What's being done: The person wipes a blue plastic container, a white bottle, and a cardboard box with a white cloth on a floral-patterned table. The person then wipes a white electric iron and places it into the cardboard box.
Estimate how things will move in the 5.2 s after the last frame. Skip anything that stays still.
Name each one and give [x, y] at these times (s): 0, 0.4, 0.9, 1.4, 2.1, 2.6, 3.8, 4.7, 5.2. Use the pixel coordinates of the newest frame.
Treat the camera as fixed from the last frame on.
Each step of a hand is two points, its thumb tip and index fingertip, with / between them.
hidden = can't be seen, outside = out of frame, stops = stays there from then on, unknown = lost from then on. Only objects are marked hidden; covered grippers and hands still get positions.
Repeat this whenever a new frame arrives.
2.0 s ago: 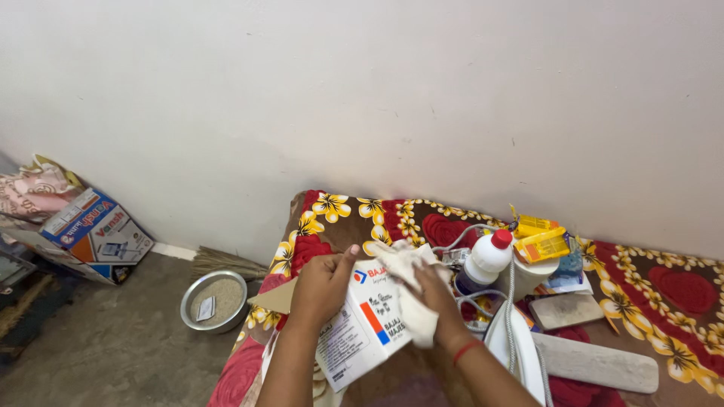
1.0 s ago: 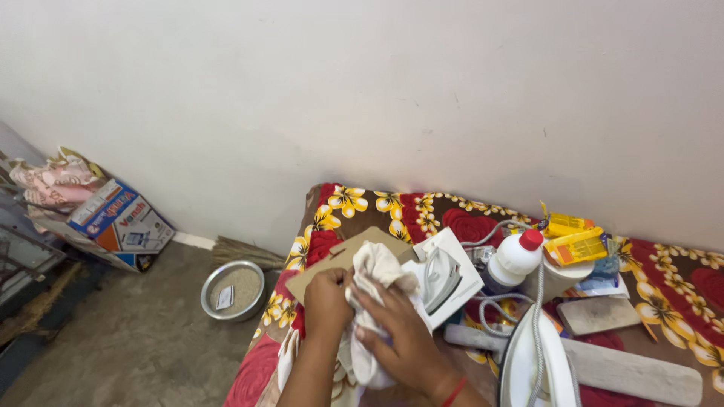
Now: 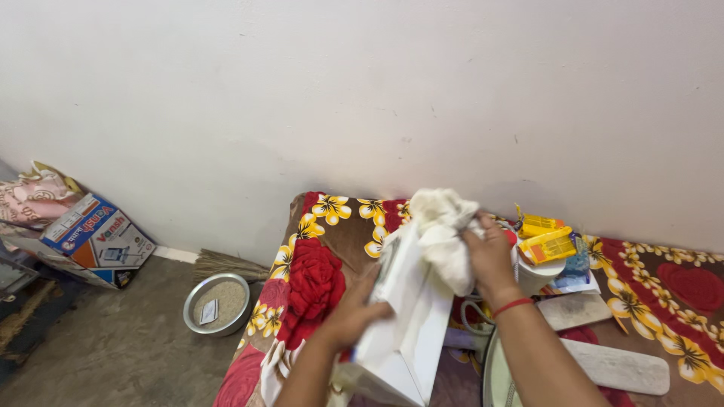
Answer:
white cloth: [443, 232] [384, 292] [415, 248] [388, 295] [376, 289] [418, 259] [483, 241] [432, 355] [432, 355]
white Bajaj cardboard box: [405, 317] [402, 295] [407, 308] [416, 273] [412, 270] [407, 275] [394, 242] [397, 277] [400, 278]
left hand: [396, 316]/[380, 266] [359, 301]/[370, 292] [431, 339]/[367, 270] [378, 318]/[359, 255] [370, 317]/[347, 259] [376, 342]/[367, 270] [372, 296]/[356, 253] [378, 329]/[386, 261] [361, 343]/[363, 271]
right hand: [460, 229]/[459, 208] [380, 355]/[370, 327] [418, 258]/[413, 239] [389, 321]/[382, 295] [365, 322]/[358, 295] [426, 285]/[419, 263] [515, 227]/[509, 210] [413, 307]/[409, 262] [422, 304]/[428, 291]

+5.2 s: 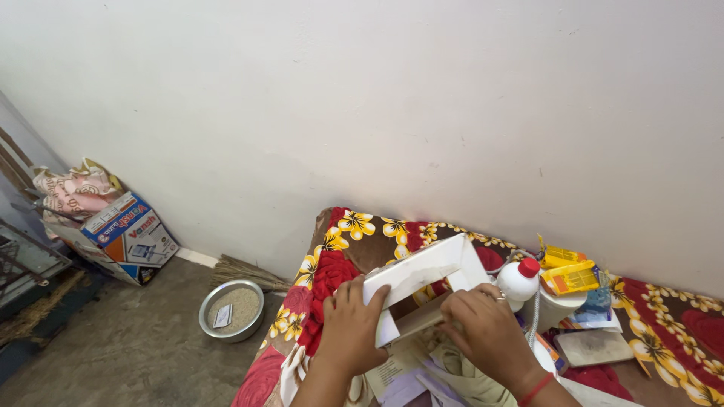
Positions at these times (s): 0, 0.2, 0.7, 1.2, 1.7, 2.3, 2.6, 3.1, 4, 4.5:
white Bajaj cardboard box: [421, 296] [414, 301] [414, 297] [415, 295] [406, 291] stops
left hand: [378, 357]/[385, 287] [382, 361]/[385, 329] [387, 329]/[369, 305] [387, 322]/[379, 294] [373, 304]/[376, 276] [385, 292]/[380, 257] [381, 287]/[385, 264] [374, 278]/[379, 264] [385, 283]/[385, 281] [385, 283]/[384, 274]
right hand: [442, 324]/[449, 311] [447, 330]/[445, 319] [432, 316]/[433, 275] [427, 346]/[423, 284] [429, 302]/[418, 267] [429, 306]/[426, 285] [424, 299]/[419, 264] [419, 309]/[419, 273] [412, 303]/[408, 265] [425, 294]/[428, 271]

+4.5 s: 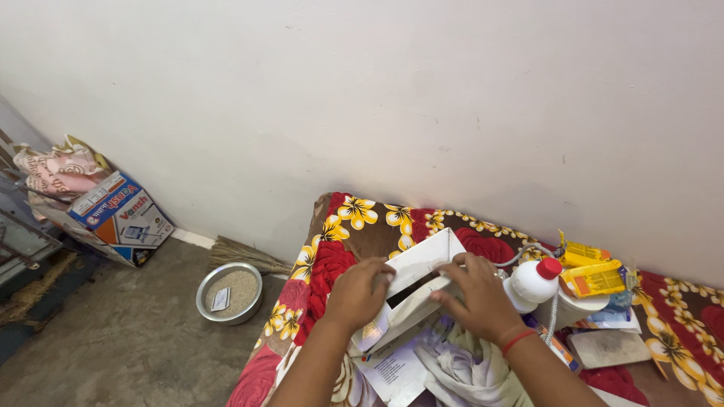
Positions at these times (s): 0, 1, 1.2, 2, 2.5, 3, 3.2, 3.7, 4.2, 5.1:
white Bajaj cardboard box: [409, 292] [410, 297] [415, 299] [421, 299] [424, 299] [429, 294] [429, 293] [422, 296] [418, 291] [402, 273]
left hand: [392, 283]/[391, 273] [368, 317]/[368, 298] [381, 343]/[376, 306] [376, 313]/[378, 302] [400, 315]/[382, 308] [393, 317]/[374, 270] [390, 317]/[368, 264] [394, 330]/[349, 276] [385, 322]/[343, 271] [393, 249]/[394, 236]
right hand: [436, 297]/[439, 271] [407, 312]/[416, 297] [405, 320]/[400, 303] [398, 311]/[402, 282] [404, 281]/[410, 280] [416, 260]/[413, 262] [411, 257]/[404, 260] [387, 287]/[386, 286] [388, 278]/[388, 286] [411, 291]/[416, 258]

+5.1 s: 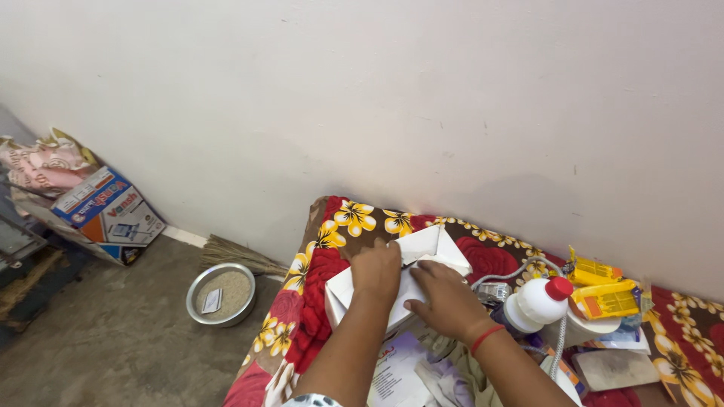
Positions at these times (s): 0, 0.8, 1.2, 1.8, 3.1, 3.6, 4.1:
white Bajaj cardboard box: [398, 285] [389, 287] [384, 286] [395, 291] [378, 273] [409, 280] [404, 299]
left hand: [389, 259]/[390, 245] [387, 257]/[394, 252] [417, 259]/[417, 241] [399, 229]/[405, 224] [394, 292]/[359, 236] [350, 274]/[385, 280] [383, 295]/[375, 279]
right hand: [408, 305]/[414, 269] [419, 257]/[442, 222] [422, 275]/[432, 251] [432, 278]/[444, 261] [464, 267]/[487, 245] [478, 282]/[461, 271] [429, 315]/[430, 280]

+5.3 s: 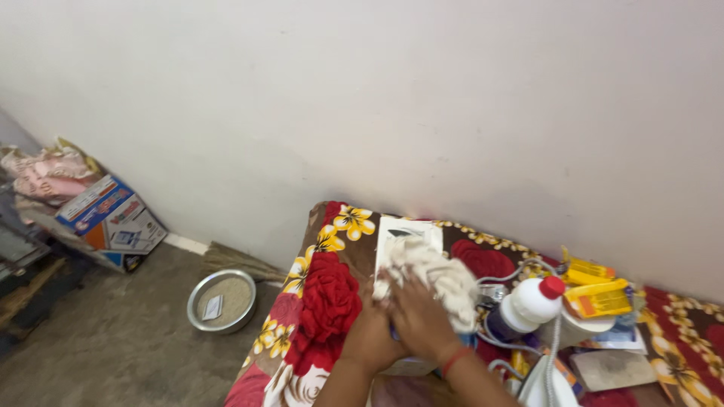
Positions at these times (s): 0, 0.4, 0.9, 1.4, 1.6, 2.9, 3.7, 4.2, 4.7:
white cloth: [436, 277] [429, 237] [523, 312] [531, 326] [522, 329] [466, 316] [436, 338] [444, 343] [556, 300]
white Bajaj cardboard box: [409, 294] [414, 300] [439, 304] [429, 323] [415, 322] [410, 306] [402, 311] [411, 320] [404, 326]
left hand: [422, 348]/[409, 292] [429, 355]/[374, 276] [463, 368]/[411, 281] [395, 300]/[393, 259] [366, 293]/[331, 249] [412, 361]/[383, 344] [359, 317]/[363, 305] [357, 323]/[360, 308] [394, 322]/[364, 291]
right hand: [381, 302]/[383, 267] [411, 266]/[405, 236] [559, 315]/[554, 289] [566, 321]/[563, 297] [576, 314]/[576, 292] [449, 338]/[435, 320] [372, 359]/[375, 332] [373, 370]/[383, 358] [577, 277]/[571, 259]

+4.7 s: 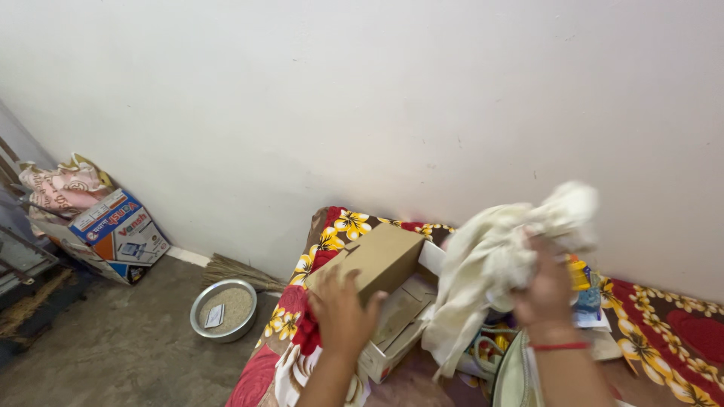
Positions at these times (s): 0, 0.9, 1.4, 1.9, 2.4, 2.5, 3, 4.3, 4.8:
white cloth: [503, 258] [441, 287] [465, 332] [513, 234] [493, 221] [489, 228] [438, 270] [437, 277] [501, 261]
white Bajaj cardboard box: [390, 303] [391, 299] [394, 295] [398, 306] [390, 306] [386, 305] [375, 304] [376, 306] [378, 309]
left hand: [381, 300]/[355, 274] [402, 323]/[409, 302] [398, 342]/[418, 331] [411, 295]/[395, 314] [455, 265]/[469, 273] [452, 262]/[467, 267] [434, 275]/[443, 270] [391, 273]/[426, 265] [417, 271]/[411, 272]
right hand: [523, 245]/[518, 231] [429, 293]/[422, 312] [471, 339]/[476, 326] [539, 212]/[531, 204] [537, 188]/[525, 180] [529, 195]/[519, 188] [441, 293]/[451, 267] [437, 322]/[424, 297] [548, 236]/[540, 225]

